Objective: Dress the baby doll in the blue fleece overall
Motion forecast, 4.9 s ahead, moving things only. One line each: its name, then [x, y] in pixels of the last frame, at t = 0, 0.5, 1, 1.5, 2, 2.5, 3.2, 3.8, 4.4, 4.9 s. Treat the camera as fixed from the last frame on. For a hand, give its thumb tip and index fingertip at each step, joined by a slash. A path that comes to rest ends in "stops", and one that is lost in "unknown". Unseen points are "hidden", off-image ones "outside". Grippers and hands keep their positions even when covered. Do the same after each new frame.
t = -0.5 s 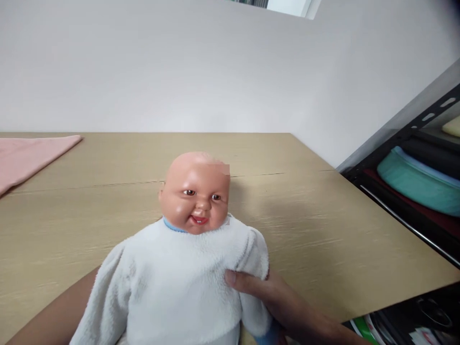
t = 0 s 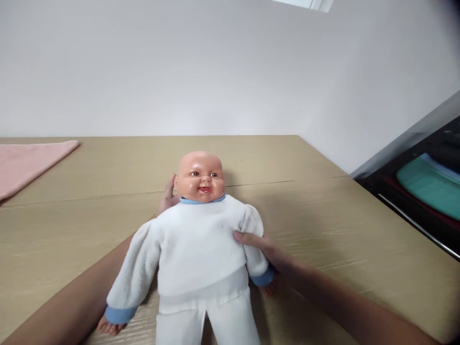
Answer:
baby doll in white outfit: [202, 271] [201, 251] [202, 242] [197, 223] [195, 207] [195, 209] [195, 210] [195, 212] [197, 206] [197, 203]
right hand: [232, 233]/[225, 230] [240, 234]/[231, 232] [246, 221]/[245, 209] [247, 237]/[250, 202] [248, 237]/[248, 203] [249, 238]/[247, 206] [247, 235]/[245, 204] [246, 235]/[245, 204] [252, 218]/[249, 197] [233, 290]/[212, 274]

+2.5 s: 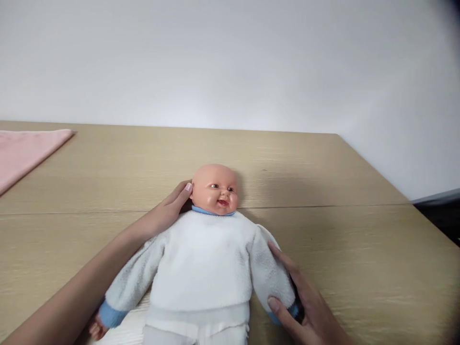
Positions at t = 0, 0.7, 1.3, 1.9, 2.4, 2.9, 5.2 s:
baby doll in white outfit: [202, 285] [202, 282] [202, 278] [208, 269] [207, 266] [217, 240] [214, 222]
left hand: [193, 181]/[201, 183] [194, 181]/[199, 178] [190, 184]/[199, 192] [193, 204]/[189, 210] [189, 229]/[194, 215] [197, 213]/[193, 205] unknown
right hand: [272, 296]/[273, 249] [270, 293]/[270, 247] [269, 292]/[270, 247] [279, 271]/[280, 243] outside outside unknown

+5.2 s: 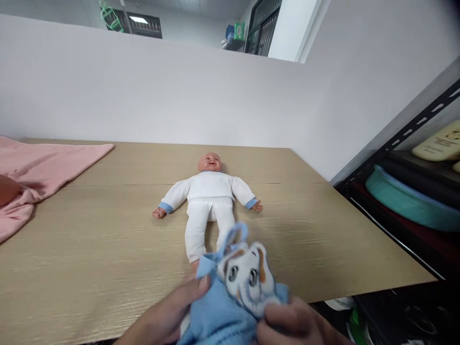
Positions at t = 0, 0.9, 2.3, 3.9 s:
blue fleece overall with elephant: [230, 305] [225, 243] [225, 195] [210, 176]
left hand: [211, 270]/[237, 276] [204, 221]/[201, 195] [211, 205]/[219, 194] unknown

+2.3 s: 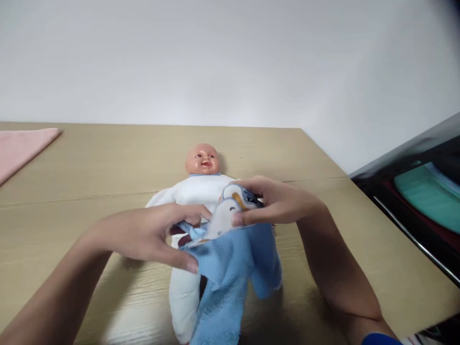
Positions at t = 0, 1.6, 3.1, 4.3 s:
blue fleece overall with elephant: [229, 251] [199, 230] outside outside
right hand: [228, 226]/[227, 212] [217, 262]/[187, 223] outside/[197, 344] [207, 323]/[207, 330]

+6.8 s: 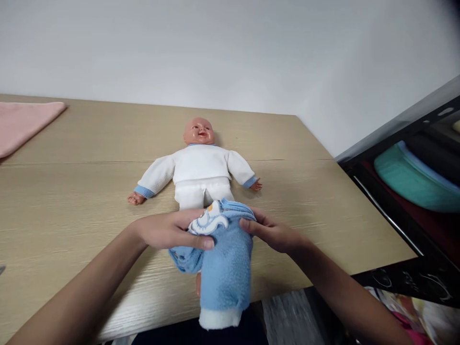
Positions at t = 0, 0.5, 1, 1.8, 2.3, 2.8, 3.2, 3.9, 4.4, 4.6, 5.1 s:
blue fleece overall with elephant: [219, 247] [215, 241] [222, 237] [242, 250] [236, 259] [229, 247] [226, 242] [227, 241] [227, 238] [221, 239] [211, 225]
left hand: [217, 251]/[229, 239] [209, 257]/[229, 241] [222, 249]/[229, 244] [221, 245]/[224, 237] [216, 259]/[228, 238] [216, 255]/[237, 219] [214, 253]/[232, 220] [216, 251]/[223, 235] [225, 246]/[221, 237] [211, 255]/[208, 226] [180, 228]/[180, 227]
right hand: [238, 227]/[224, 228] [238, 241]/[228, 238] unknown

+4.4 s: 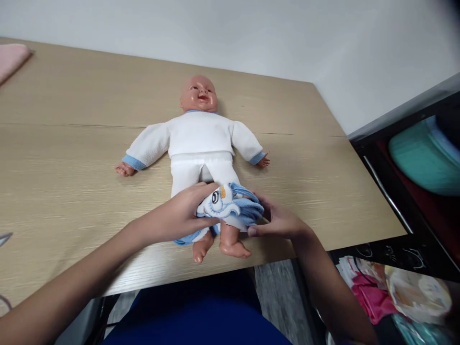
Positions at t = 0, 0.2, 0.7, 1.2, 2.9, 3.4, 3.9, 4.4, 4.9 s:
baby doll in white outfit: [201, 148] [201, 148] [201, 148] [201, 148] [209, 157] [210, 159] [208, 156] [203, 157] [205, 154]
blue fleece overall with elephant: [227, 211] [221, 212] [211, 197] [201, 179] [211, 181] [210, 178] [208, 177] [204, 175] [205, 175]
left hand: [225, 218]/[222, 209] [210, 227]/[208, 198] [178, 199]/[178, 198] [178, 155]/[172, 157] [182, 162]/[184, 167] [173, 160]/[172, 157] [163, 154]/[165, 159] [172, 131]/[168, 139] [179, 129]/[174, 136]
right hand: [244, 230]/[233, 201] [245, 207]/[243, 201] [238, 169]/[238, 170] [225, 150]/[231, 152] unknown

